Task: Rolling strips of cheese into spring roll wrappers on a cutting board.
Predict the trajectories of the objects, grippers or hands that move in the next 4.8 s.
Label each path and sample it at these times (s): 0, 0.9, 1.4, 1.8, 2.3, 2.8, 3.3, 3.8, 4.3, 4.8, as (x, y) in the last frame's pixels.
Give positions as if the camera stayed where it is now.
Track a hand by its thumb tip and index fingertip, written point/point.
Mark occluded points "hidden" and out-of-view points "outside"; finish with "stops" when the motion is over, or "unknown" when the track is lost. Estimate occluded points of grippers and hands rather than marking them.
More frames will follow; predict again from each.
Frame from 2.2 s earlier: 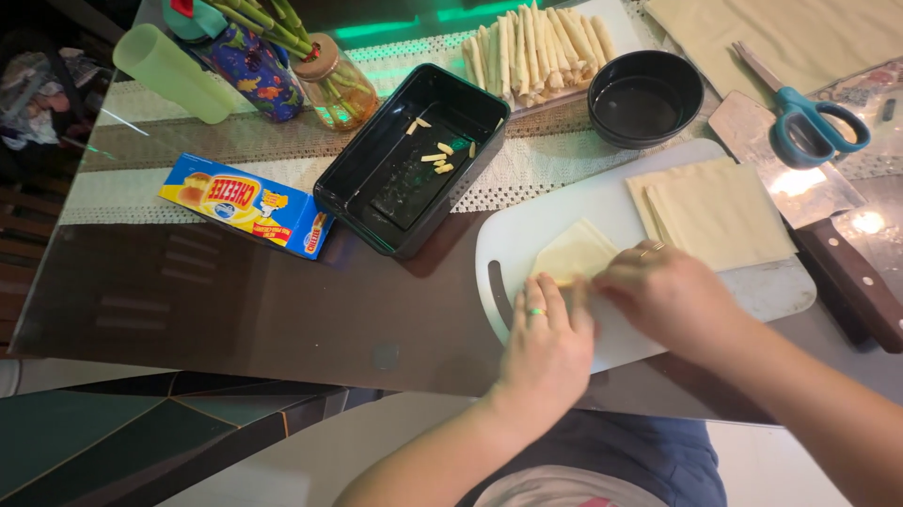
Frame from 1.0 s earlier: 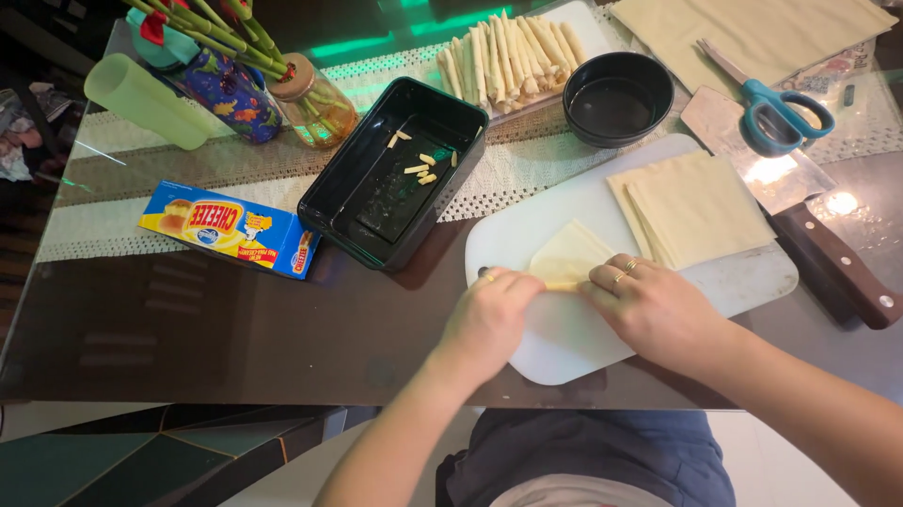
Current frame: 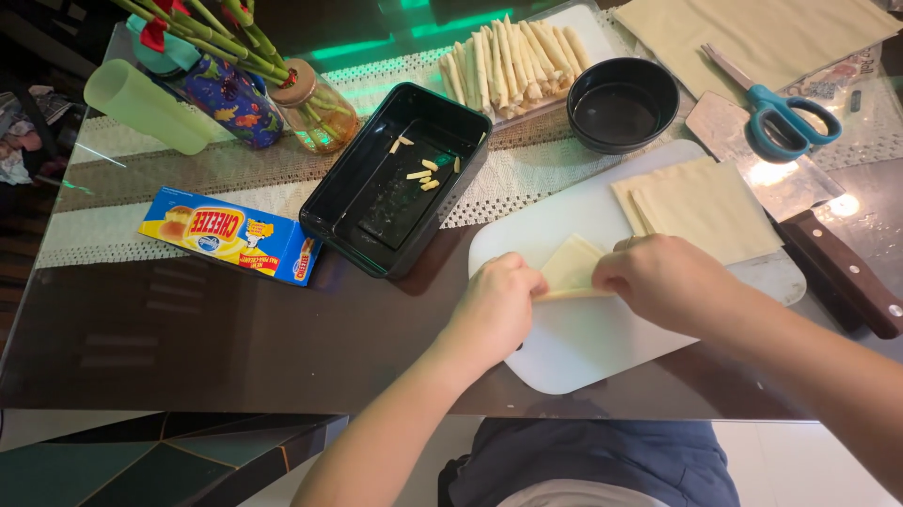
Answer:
left hand: (525, 294)/(544, 292) (587, 310)/(614, 278) (580, 315)/(616, 279) (566, 316)/(580, 287) (534, 308)/(545, 285) (522, 292)/(540, 290) (550, 308)/(556, 286) (549, 304)/(559, 275) (536, 294)/(551, 279) (529, 278)/(552, 266)
right hand: (609, 288)/(601, 285) (640, 298)/(649, 285) (631, 298)/(632, 280) (624, 299)/(620, 288) (623, 318)/(603, 282) (619, 291)/(604, 290) (631, 322)/(603, 285) (610, 313)/(589, 280) (616, 292)/(585, 278) (627, 290)/(581, 271)

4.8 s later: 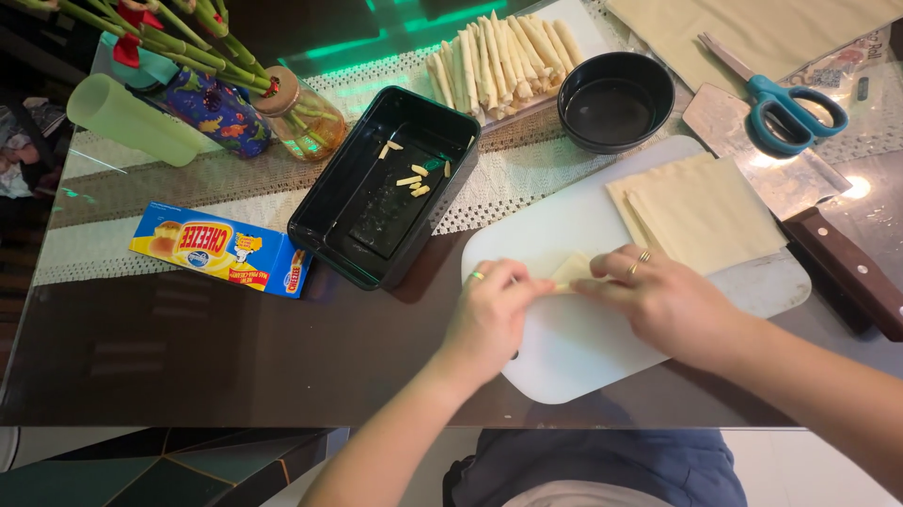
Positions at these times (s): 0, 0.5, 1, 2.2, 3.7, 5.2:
spring roll wrapper rolled around cheese: (566, 282) (560, 279) (551, 238) (553, 136) hidden (480, 173)
left hand: (525, 294)/(548, 282) (542, 314)/(546, 280) (556, 282)/(560, 245) (526, 100)/(544, 93) (538, 94)/(553, 88) (506, 176)/(498, 160)
right hand: (627, 305)/(579, 285) (590, 308)/(574, 279) (569, 265)/(575, 253) (589, 178)/(578, 108) (566, 176)/(559, 74) (515, 217)/(532, 218)

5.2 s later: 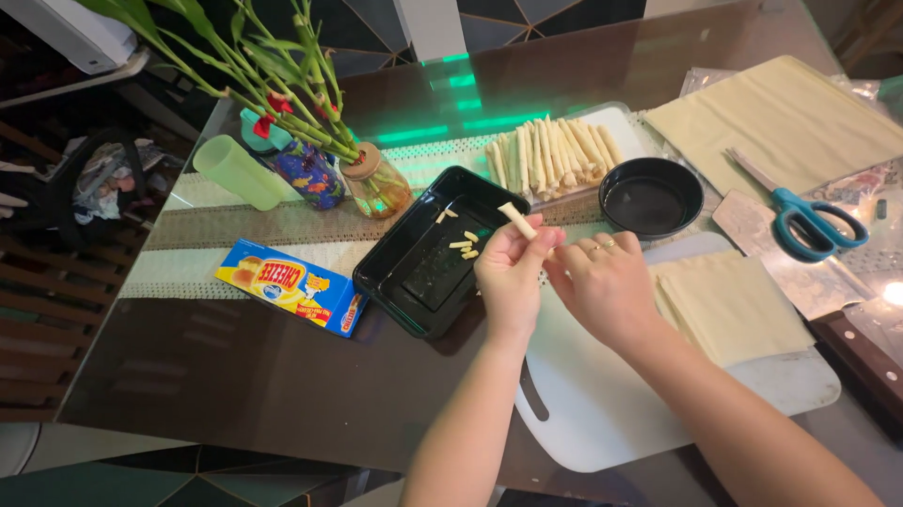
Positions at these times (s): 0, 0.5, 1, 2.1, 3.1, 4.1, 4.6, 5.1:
spring roll wrapper rolled around cheese: (525, 228) (525, 226) (544, 231) hidden hidden hidden hidden hidden
square spring roll wrapper: hidden hidden hidden (669, 298) (606, 328) (587, 331) stops
left hand: (547, 233)/(541, 220) (550, 238)/(549, 226) (549, 250)/(557, 222) (605, 199)/(605, 184) (577, 312)/(574, 266) (422, 227)/(428, 228) (436, 234)/(436, 234) (438, 235)/(438, 238)
right hand: (552, 268)/(567, 270) (548, 268)/(544, 277) (579, 255)/(576, 290) (668, 309)/(688, 296) (611, 379)/(613, 369) (525, 240)/(517, 228) (528, 240)/(523, 237) (563, 271)/(559, 264)

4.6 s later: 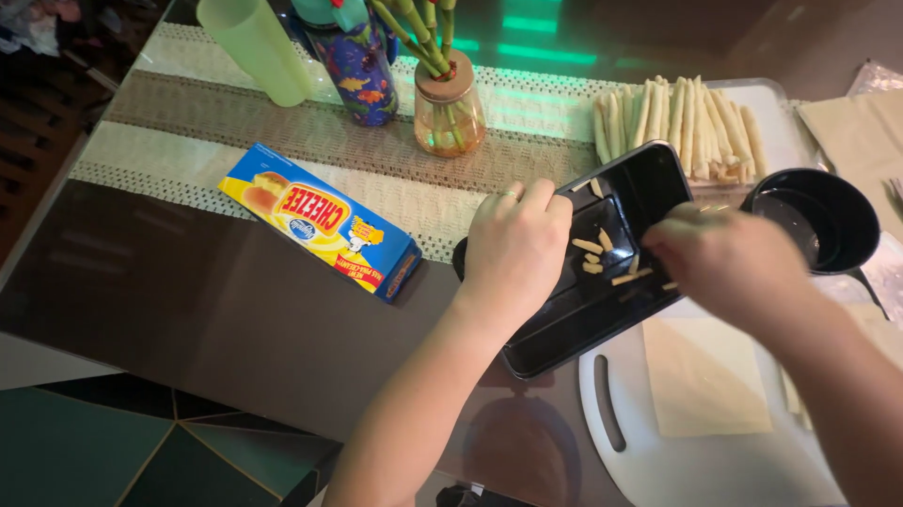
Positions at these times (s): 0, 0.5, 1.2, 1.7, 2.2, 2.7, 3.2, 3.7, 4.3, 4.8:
black rectangular plastic container: (581, 259) (587, 264) (596, 269) (589, 269) (591, 269) (591, 266) (589, 268) (587, 258) (603, 263) (603, 263)
short cheese strip: (672, 286) (677, 293) (701, 409) stops
long thin cheese strip: (631, 277) (631, 277) (631, 277) (636, 273) (641, 268) (646, 264) (606, 289) hidden hidden (771, 366)
left hand: (554, 220)/(554, 220) (559, 224)/(557, 227) (557, 226)/(559, 226) (557, 226)/(555, 229) (556, 227)/(557, 224) (552, 225)/(552, 226) (552, 226)/(554, 226) (540, 219)/(544, 215) (567, 243)/(579, 236) (585, 259)/(575, 251)
right hand: (659, 254)/(648, 247) (679, 299)/(667, 286) (640, 284)/(643, 274) (628, 287)/(641, 280) (632, 288)/(638, 272) (663, 280)/(661, 268) (637, 277)/(626, 264) (600, 292)/(608, 287) (610, 286)/(601, 275) (769, 355)/(765, 332)

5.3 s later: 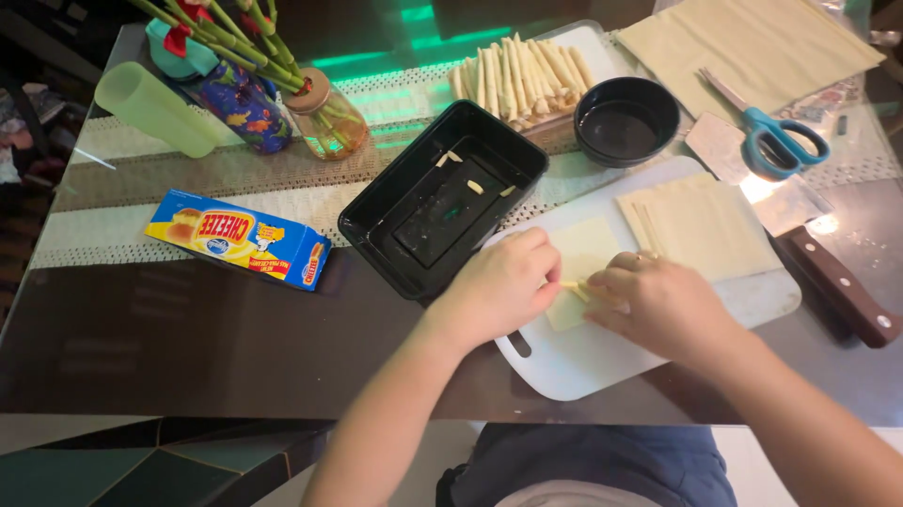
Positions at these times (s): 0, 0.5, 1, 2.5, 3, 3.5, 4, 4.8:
short cheese strip: (580, 293) (580, 293) (583, 298) (603, 311) (587, 315) stops
long thin cheese strip: (571, 284) (588, 284) (589, 291) (611, 301) (616, 310) (606, 312) (599, 311) (613, 310)
small cheese strip: (492, 226) (519, 254) hidden hidden (572, 319) (563, 324) (566, 318) (567, 316)
left hand: (556, 285)/(548, 283) (546, 285)/(553, 272) (565, 332)/(563, 313) (596, 320)/(593, 312) (582, 334)/(576, 309) (575, 328)/(571, 314) stops
right hand: (589, 316)/(589, 289) (596, 315)/(605, 304) (616, 320)/(604, 300) (633, 311)/(637, 302) (641, 317)/(641, 305) (633, 316)/(629, 303) (620, 318)/(617, 307) (617, 324)/(612, 305)

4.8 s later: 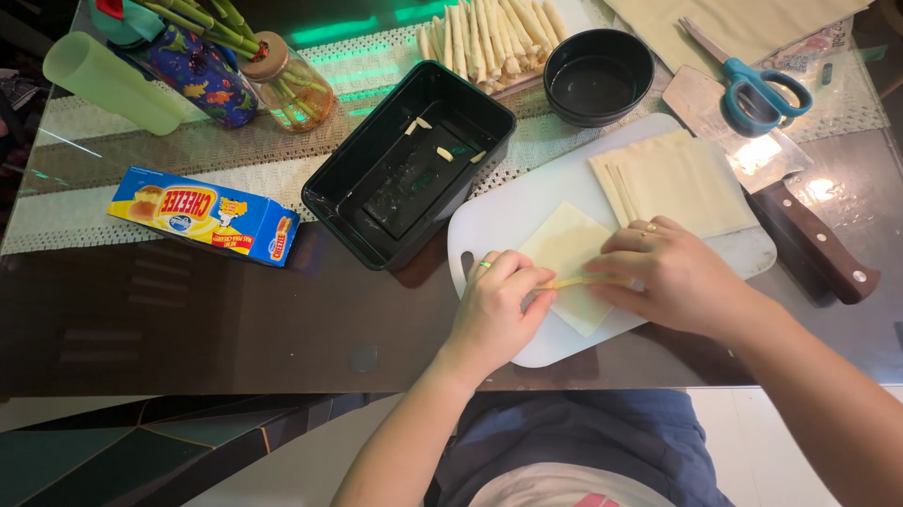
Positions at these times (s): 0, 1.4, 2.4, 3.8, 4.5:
square spring roll wrapper: (573, 268) (573, 268) (567, 259) (571, 249) (570, 245)
left hand: (552, 299)/(552, 280) (555, 294)/(555, 284) (581, 337)/(575, 319) (558, 272)/(573, 246) (557, 289)/(571, 279)
right hand: (597, 292)/(592, 274) (592, 293)/(583, 279) (609, 333)/(586, 268) (601, 277)/(600, 253) (607, 308)/(582, 270)

